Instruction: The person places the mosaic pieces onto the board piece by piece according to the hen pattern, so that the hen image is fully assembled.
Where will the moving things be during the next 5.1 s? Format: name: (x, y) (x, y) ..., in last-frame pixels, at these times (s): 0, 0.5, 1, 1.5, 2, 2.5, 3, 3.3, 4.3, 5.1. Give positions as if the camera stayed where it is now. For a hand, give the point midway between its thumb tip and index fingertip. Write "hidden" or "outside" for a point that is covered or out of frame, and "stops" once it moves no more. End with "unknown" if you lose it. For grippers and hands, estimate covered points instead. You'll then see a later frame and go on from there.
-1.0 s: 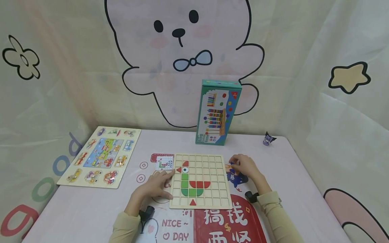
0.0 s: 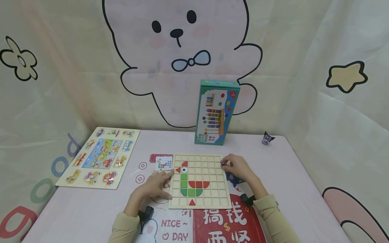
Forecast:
blue half-round mosaic piece: (223, 164) (215, 169) (209, 173) (207, 178) stops
right hand: (225, 166) (216, 170) (211, 175) (207, 180) (209, 180) (209, 179) (210, 180) (212, 178) (231, 180) (236, 186)

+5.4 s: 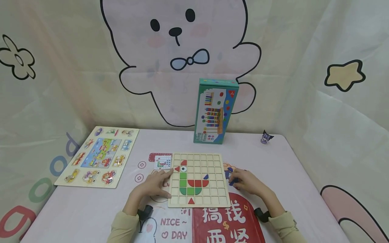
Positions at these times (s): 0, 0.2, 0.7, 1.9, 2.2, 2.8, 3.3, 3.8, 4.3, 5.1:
blue half-round mosaic piece: (232, 180) (231, 179) (226, 176) (212, 170) stops
right hand: (234, 186) (234, 185) (228, 178) (214, 172) (214, 172) (217, 170) (225, 168) (232, 170) stops

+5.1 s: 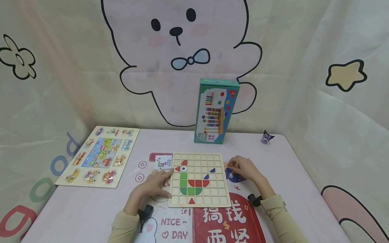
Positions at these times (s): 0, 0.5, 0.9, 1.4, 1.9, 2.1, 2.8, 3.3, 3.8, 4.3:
blue half-round mosaic piece: (229, 169) (227, 169) (228, 170) (228, 172) (228, 172) (229, 173) (225, 172) (217, 174) (214, 176) (214, 176)
right hand: (232, 168) (230, 170) (231, 171) (231, 173) (232, 174) (232, 174) (227, 174) (220, 176) (216, 179) (216, 178)

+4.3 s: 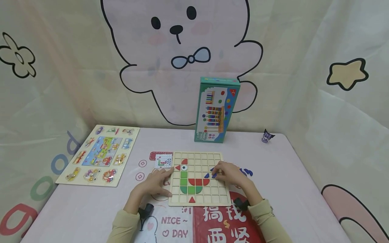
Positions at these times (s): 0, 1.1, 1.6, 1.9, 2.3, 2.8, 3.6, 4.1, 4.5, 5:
blue half-round mosaic piece: (243, 171) hidden hidden (237, 173) (240, 172) (239, 172) (237, 172) (230, 174) (224, 176) (217, 180)
right hand: (216, 177) (223, 175) (233, 176) (237, 177) (240, 175) (239, 174) (238, 174) (231, 176) (225, 179) (219, 182)

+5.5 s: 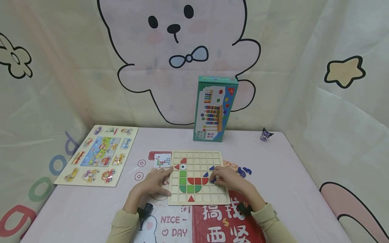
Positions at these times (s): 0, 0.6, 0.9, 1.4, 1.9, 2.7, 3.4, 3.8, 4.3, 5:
blue half-round mosaic piece: (245, 169) (245, 169) (245, 169) hidden hidden (238, 172) (235, 171) (233, 170) (225, 167) (218, 167)
right hand: (214, 184) (216, 184) (219, 183) (227, 181) (235, 181) (238, 180) (236, 176) (234, 173) (227, 169) (221, 168)

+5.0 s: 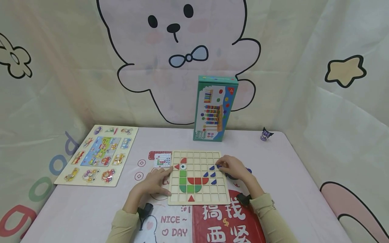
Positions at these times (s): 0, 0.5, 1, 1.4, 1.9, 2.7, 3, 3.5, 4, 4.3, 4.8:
blue half-round mosaic piece: (250, 171) (250, 171) (250, 171) (250, 171) (248, 170) (245, 168) (242, 169) (239, 170) (239, 170) (237, 171) (229, 171)
right hand: (221, 168) (221, 168) (221, 169) (222, 170) (232, 168) (243, 169) (242, 171) (241, 171) (240, 171) (239, 172) (232, 172)

